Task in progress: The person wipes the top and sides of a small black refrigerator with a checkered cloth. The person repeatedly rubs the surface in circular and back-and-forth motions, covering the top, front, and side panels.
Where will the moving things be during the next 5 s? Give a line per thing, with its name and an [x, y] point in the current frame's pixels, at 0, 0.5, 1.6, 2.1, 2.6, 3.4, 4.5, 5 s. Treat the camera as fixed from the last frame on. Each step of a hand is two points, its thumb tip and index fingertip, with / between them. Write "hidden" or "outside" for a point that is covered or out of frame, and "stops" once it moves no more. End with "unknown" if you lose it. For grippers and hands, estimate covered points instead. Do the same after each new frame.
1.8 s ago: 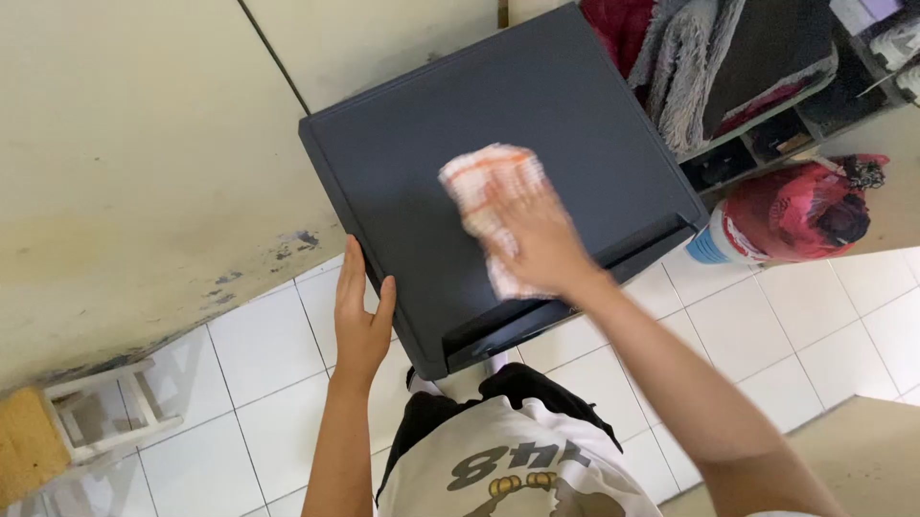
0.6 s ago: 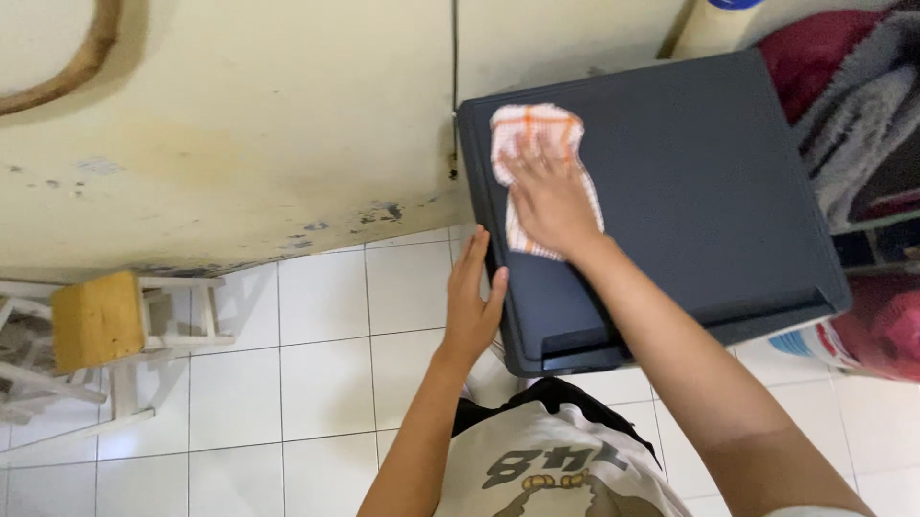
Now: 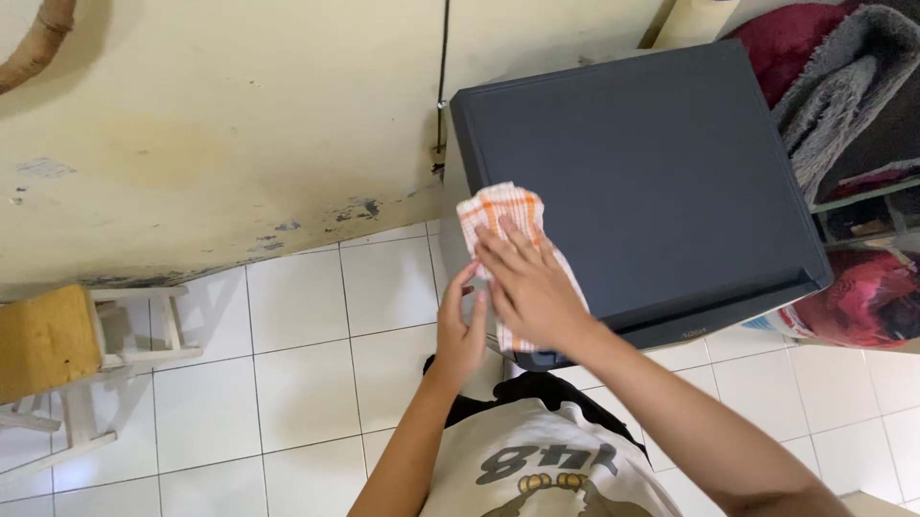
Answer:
white and orange checkered cloth: [517, 263] [480, 132] [689, 313] [727, 303] [820, 256] [719, 103] [766, 155] [717, 95]
left hand: [484, 293]/[476, 263] [485, 300]/[475, 263] [618, 344]/[628, 296] [653, 331]/[665, 279] [746, 257]/[751, 210] [755, 248]/[756, 196] [749, 243]/[747, 191] [750, 247]/[749, 192]
right hand: [494, 285]/[478, 249] [457, 147]/[446, 112] [660, 330]/[672, 295] [702, 324]/[716, 287] [826, 263]/[846, 228] [731, 82]/[736, 64] [758, 151]/[777, 109] [719, 82]/[740, 45]

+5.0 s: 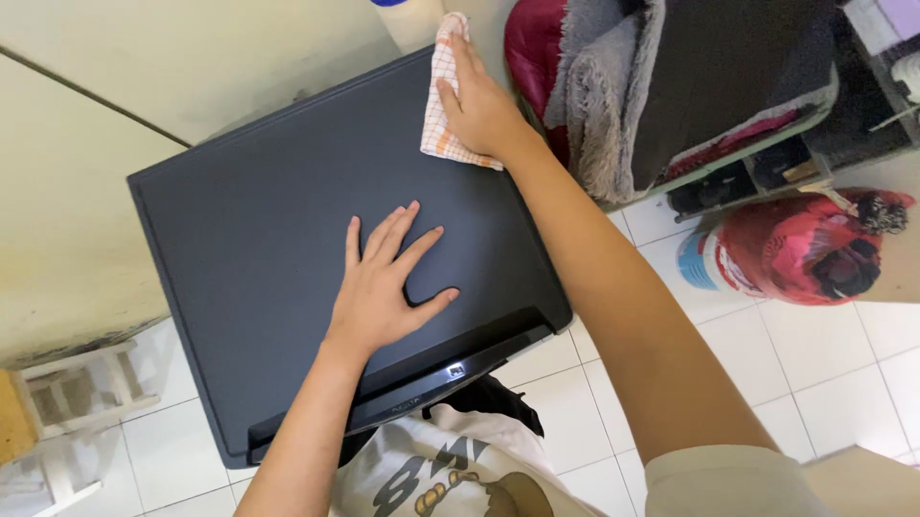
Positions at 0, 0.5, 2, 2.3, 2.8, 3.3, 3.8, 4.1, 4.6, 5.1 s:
white and orange checkered cloth: [454, 98] [501, 211] [517, 274] [503, 205] [423, 288] [445, 220] [225, 343] [246, 356] [205, 288] [266, 340]
left hand: [452, 296]/[439, 233] [451, 293]/[438, 232] [422, 303]/[415, 244] [375, 320]/[358, 262] [310, 345]/[287, 287] [253, 384]/[211, 326] [185, 390]/[190, 349] [154, 430]/[152, 375] [187, 305]/[217, 262] [234, 336]/[280, 324]
right hand: [446, 84]/[460, 34] [498, 199]/[505, 149] [488, 293]/[498, 239] [464, 219]/[468, 165] [377, 319]/[378, 263] [403, 236]/[435, 183] [216, 368]/[207, 318] [239, 394]/[221, 348] [217, 316]/[210, 251] [229, 298]/[203, 271]

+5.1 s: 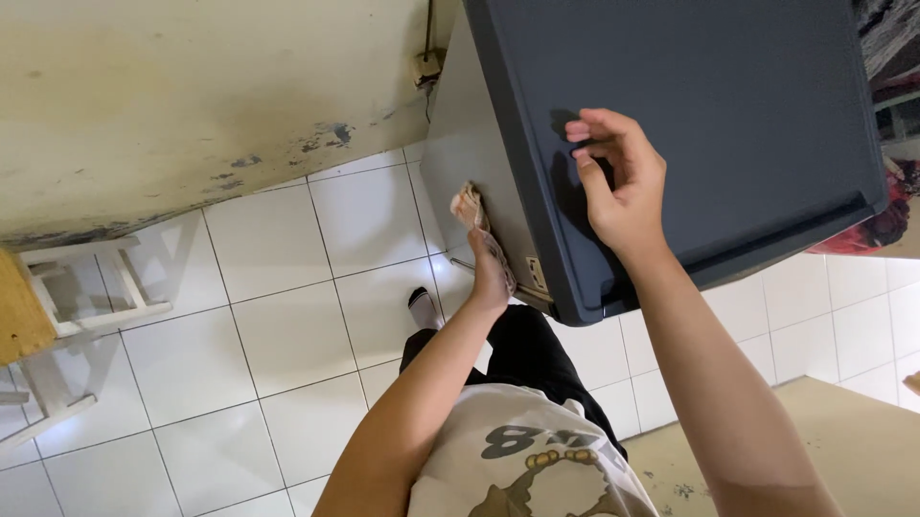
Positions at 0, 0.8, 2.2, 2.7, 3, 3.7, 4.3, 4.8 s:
white and orange checkered cloth: [480, 233] [490, 230] [458, 123] [468, 183] [455, 52] [484, 180] [488, 228] [460, 125]
left hand: [466, 221]/[476, 221] [498, 230]/[487, 209] [457, 128]/[443, 108] [473, 188]/[481, 184] [448, 45]/[443, 18] [473, 167]/[481, 139] [498, 226]/[476, 203] [465, 130]/[467, 111]
right hand: [579, 153]/[580, 112] [577, 145]/[570, 114] [547, 170]/[525, 142] [535, 171]/[518, 141] [538, 172]/[522, 142] [531, 178]/[517, 121] [550, 172]/[532, 118] [557, 166]/[539, 116]

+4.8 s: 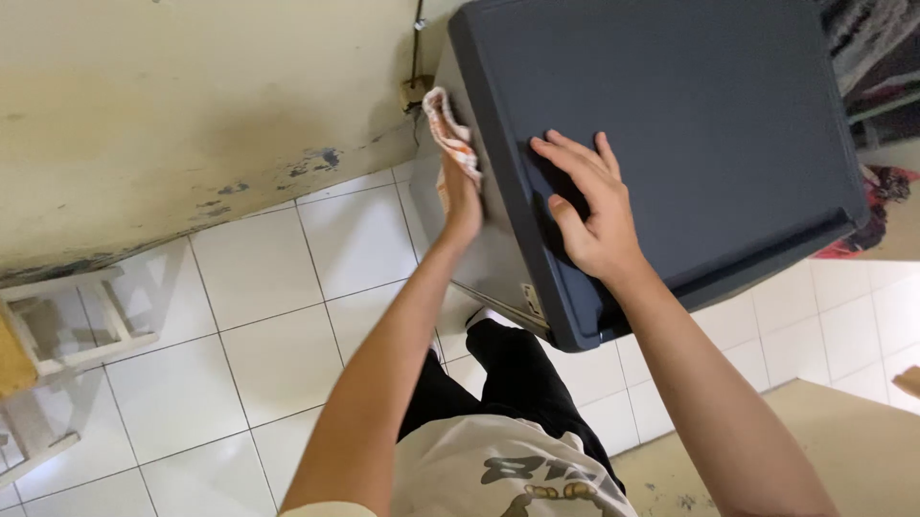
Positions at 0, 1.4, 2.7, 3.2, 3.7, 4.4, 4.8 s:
white and orange checkered cloth: [453, 145] [494, 270] [456, 130] [476, 229] [538, 117] [586, 197] [578, 207]
left hand: [458, 151]/[459, 131] [511, 276]/[489, 254] [463, 147]/[468, 129] [508, 262]/[515, 252] [552, 145]/[525, 76] [604, 222]/[576, 173] [604, 225]/[561, 185]
right hand: [554, 193]/[535, 143] [551, 205]/[527, 160] [580, 199]/[552, 152] [601, 183]/[569, 144] [655, 167]/[648, 128] [656, 181]/[638, 147] [649, 213]/[632, 188]

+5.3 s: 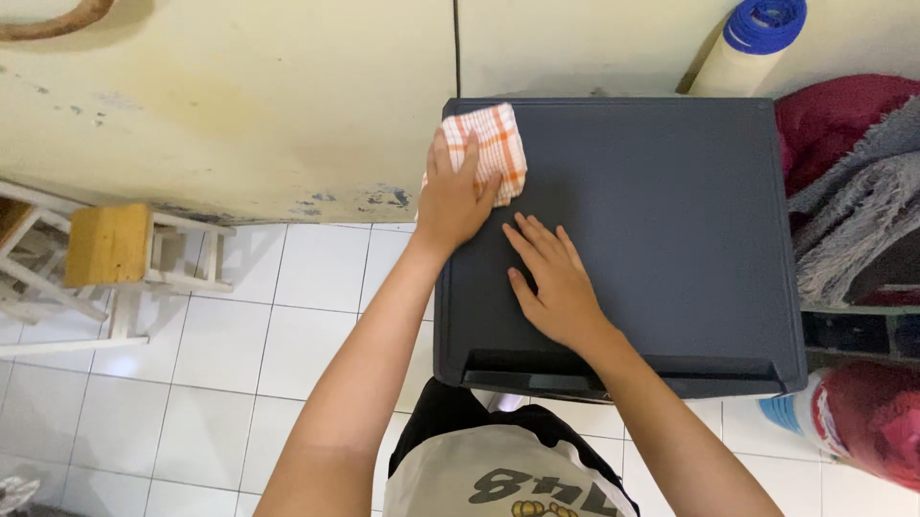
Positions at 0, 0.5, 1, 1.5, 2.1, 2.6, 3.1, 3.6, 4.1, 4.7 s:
white and orange checkered cloth: [479, 155] [472, 141] [469, 292] [464, 333] [623, 274] [662, 283] [549, 337] [735, 332] [678, 341] [742, 281]
left hand: [499, 176]/[474, 132] [480, 165]/[465, 123] [469, 322]/[462, 269] [502, 354]/[493, 310] [669, 334]/[687, 287] [542, 252]/[557, 246] [530, 245]/[538, 235] [608, 299]/[623, 272] [682, 316]/[696, 263] [689, 328]/[709, 282]
right hand: [513, 268]/[503, 225] [514, 237]/[507, 210] [516, 229]/[509, 208] [537, 278]/[528, 243] [728, 316]/[718, 287] [605, 314]/[619, 266] [539, 389]/[541, 345] [741, 362]/[754, 329] [623, 358]/[664, 319] [746, 275]/[773, 250]

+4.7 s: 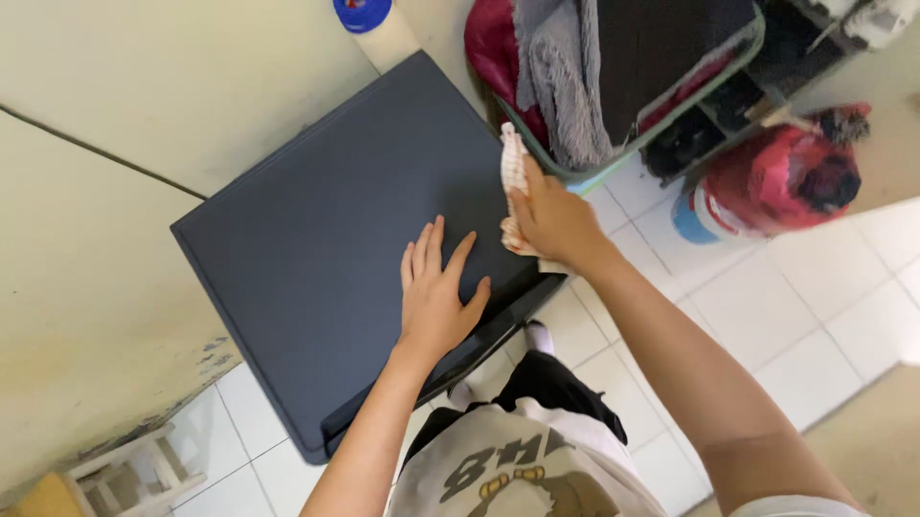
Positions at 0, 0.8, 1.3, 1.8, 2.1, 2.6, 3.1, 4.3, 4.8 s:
white and orange checkered cloth: [520, 201] [564, 227] [454, 116] [529, 178] [545, 244] [531, 201] [504, 212] [435, 112] [515, 242]
left hand: [486, 279]/[472, 234] [501, 168]/[483, 139] [490, 172]/[473, 138] [511, 163]/[483, 127] [533, 176]/[491, 133] [521, 188]/[497, 126] [525, 185]/[504, 135] [529, 186]/[498, 132] [527, 182]/[502, 128]
right hand: [514, 197]/[527, 159] [556, 228]/[548, 179] [440, 114]/[436, 72] [528, 185]/[512, 150] [533, 221]/[523, 216] [550, 201]/[511, 196] [505, 206]/[489, 211] [449, 140]/[435, 130] [512, 236]/[499, 235]

